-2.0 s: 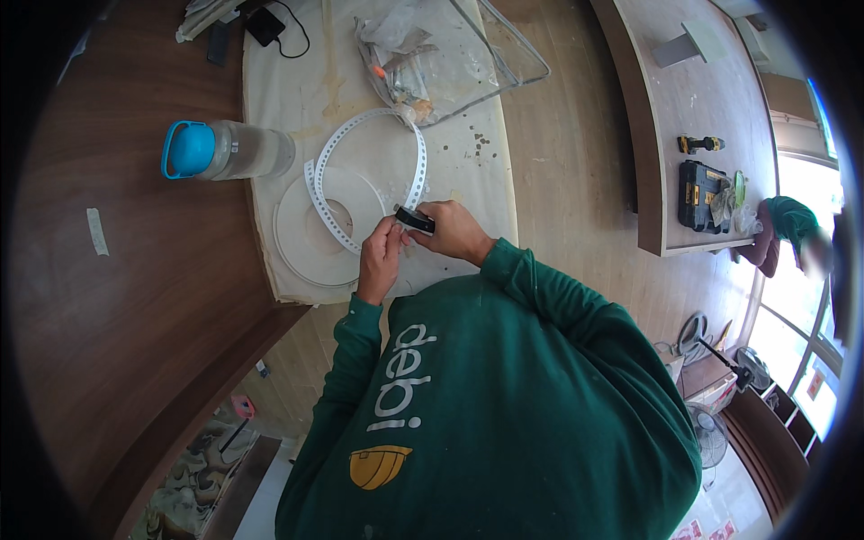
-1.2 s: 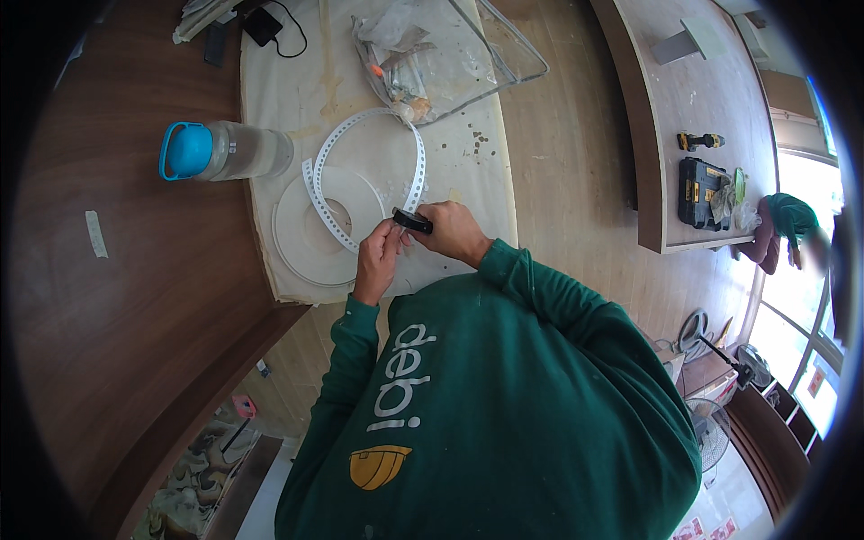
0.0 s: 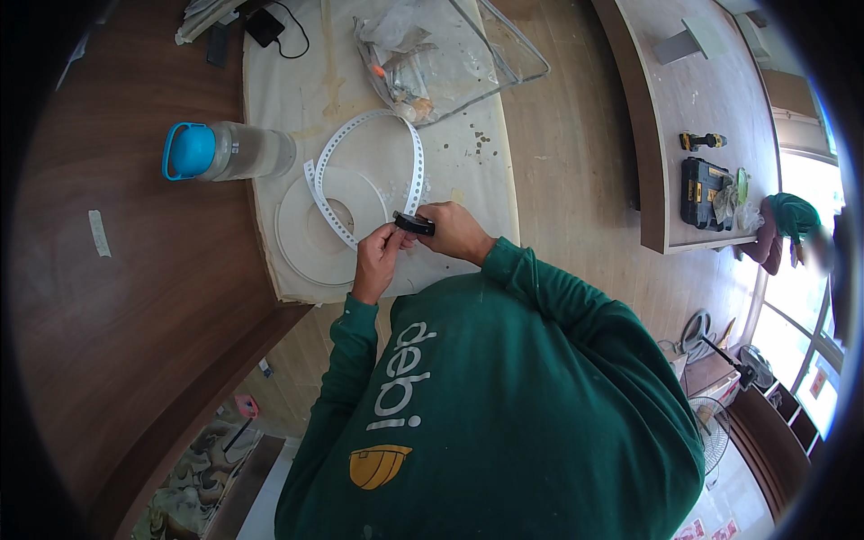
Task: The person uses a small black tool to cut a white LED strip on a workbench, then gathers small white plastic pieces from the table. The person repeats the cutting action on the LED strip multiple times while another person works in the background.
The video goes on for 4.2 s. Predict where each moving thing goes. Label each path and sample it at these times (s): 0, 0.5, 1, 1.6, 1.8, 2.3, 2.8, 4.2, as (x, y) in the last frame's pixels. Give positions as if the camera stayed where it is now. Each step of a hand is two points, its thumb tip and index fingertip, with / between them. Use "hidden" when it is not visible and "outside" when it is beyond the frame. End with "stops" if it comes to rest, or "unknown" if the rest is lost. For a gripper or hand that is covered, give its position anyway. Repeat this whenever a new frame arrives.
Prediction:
left hand: (401, 230)/(411, 232) (403, 229)/(411, 233) (406, 230)/(414, 230) (403, 231)/(404, 210) (405, 230)/(406, 210) (406, 232)/(410, 212) (406, 231)/(409, 215) (404, 235)/(412, 237)

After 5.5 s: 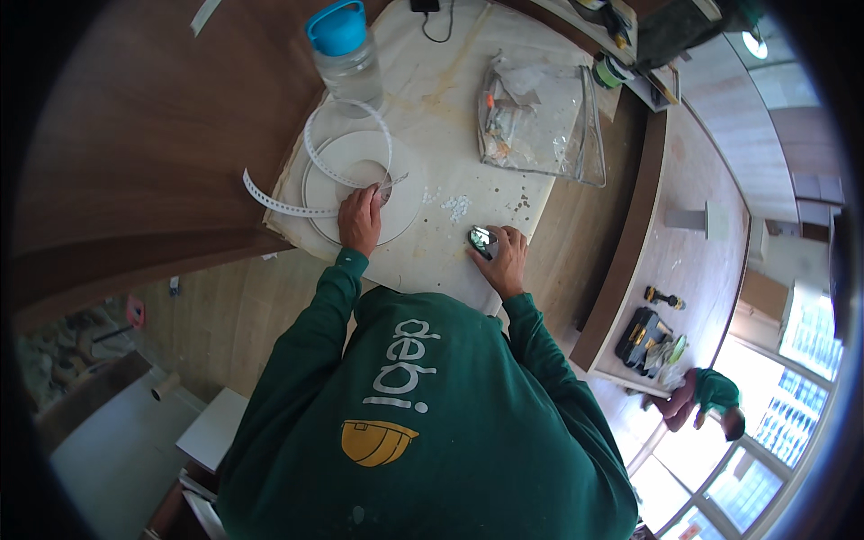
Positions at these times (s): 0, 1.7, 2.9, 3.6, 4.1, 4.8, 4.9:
white perforated LED strip: (328, 175) (333, 181) (329, 178) (324, 173) (365, 142) (426, 118) (401, 126)
small black cutting tool: (482, 243) (472, 248) (472, 248) (472, 248) (490, 255) (544, 267) (546, 270)
left hand: (379, 195)/(377, 184) (386, 200)/(381, 189) (384, 197)/(380, 185) (383, 199)/(383, 187) (359, 183)/(365, 175) (383, 187)/(395, 164) (375, 177)/(385, 157)
right hand: (477, 248)/(491, 229) (443, 218)/(443, 213) (468, 212)/(485, 171) (467, 207)/(484, 179) (478, 270)/(503, 235) (497, 256)/(506, 244) (494, 255)/(501, 245)

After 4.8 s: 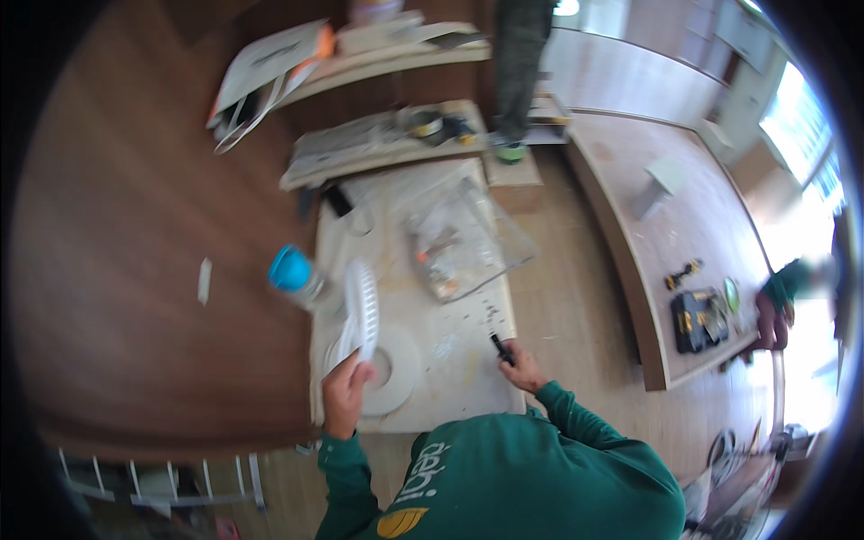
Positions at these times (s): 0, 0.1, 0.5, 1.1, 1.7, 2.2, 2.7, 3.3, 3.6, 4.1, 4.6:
white perforated LED strip: (366, 305) (356, 318) (372, 323) (404, 310) (411, 304) (424, 311) (428, 317) (426, 317) (428, 318) (433, 317) (439, 314)
small black cutting tool: (502, 350) (506, 350) (497, 362) (459, 345) (436, 346) (429, 337) (426, 333) (427, 333) (428, 335) (430, 337) (437, 333)
left hand: (364, 362)/(365, 344) (359, 358)/(359, 342) (371, 360)/(371, 339) (400, 355)/(407, 351) (406, 354)/(414, 351) (415, 362)/(421, 360) (414, 370)/(419, 368) (412, 371)/(417, 370) (414, 371)/(420, 371) (418, 371)/(424, 371) (424, 369)/(428, 367)
right hand: (500, 363)/(502, 349) (497, 364)/(499, 353) (475, 368)/(474, 357) (452, 359)/(455, 353) (447, 367)/(449, 357) (437, 365)/(438, 353) (436, 367)/(432, 352) (434, 366)/(433, 354) (434, 367)/(434, 355) (431, 368)/(435, 360) (440, 367)/(441, 357)

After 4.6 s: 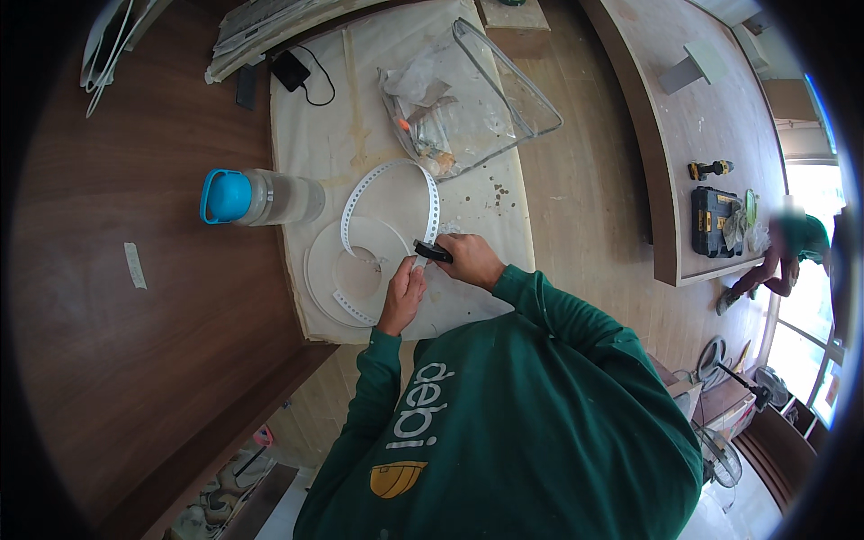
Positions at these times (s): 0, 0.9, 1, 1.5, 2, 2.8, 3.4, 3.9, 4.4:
left hand: (421, 268)/(426, 261) (421, 268)/(425, 273) (422, 268)/(425, 272) (425, 267)/(429, 269) (427, 266)/(433, 272) (426, 266)/(435, 273) stops
right hand: (439, 262)/(440, 249) (438, 266)/(443, 256) (436, 265)/(442, 256) (438, 264)/(444, 256) (442, 270)/(448, 261) stops

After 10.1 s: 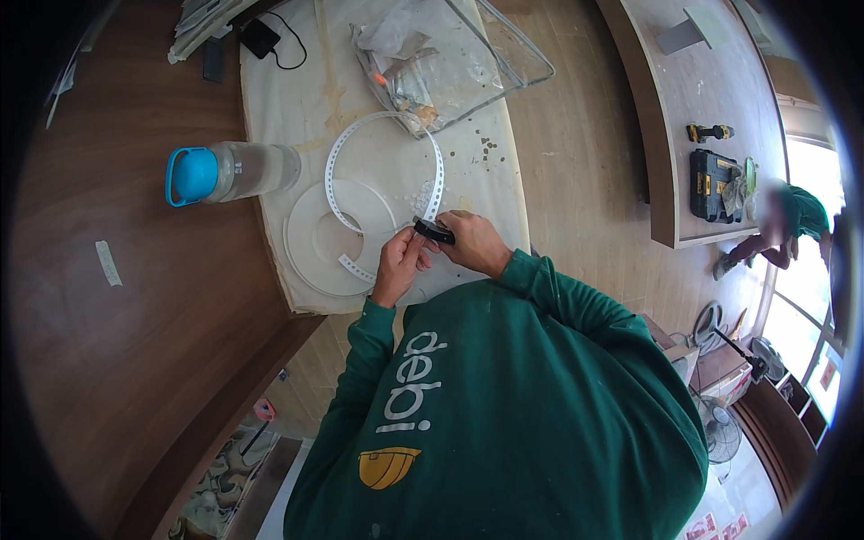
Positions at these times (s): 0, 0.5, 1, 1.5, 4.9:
white perforated LED strip: (439, 159) (440, 160) (444, 160) (417, 159) (641, 400)
left hand: (419, 234)/(429, 240) (419, 236)/(429, 241) (421, 234)/(431, 240) (401, 238)/(409, 236) (588, 303)/(588, 295)
right hand: (442, 241)/(443, 229) (442, 242)/(443, 231) (439, 236)/(445, 230) (447, 245)/(439, 221) (629, 407)/(626, 403)

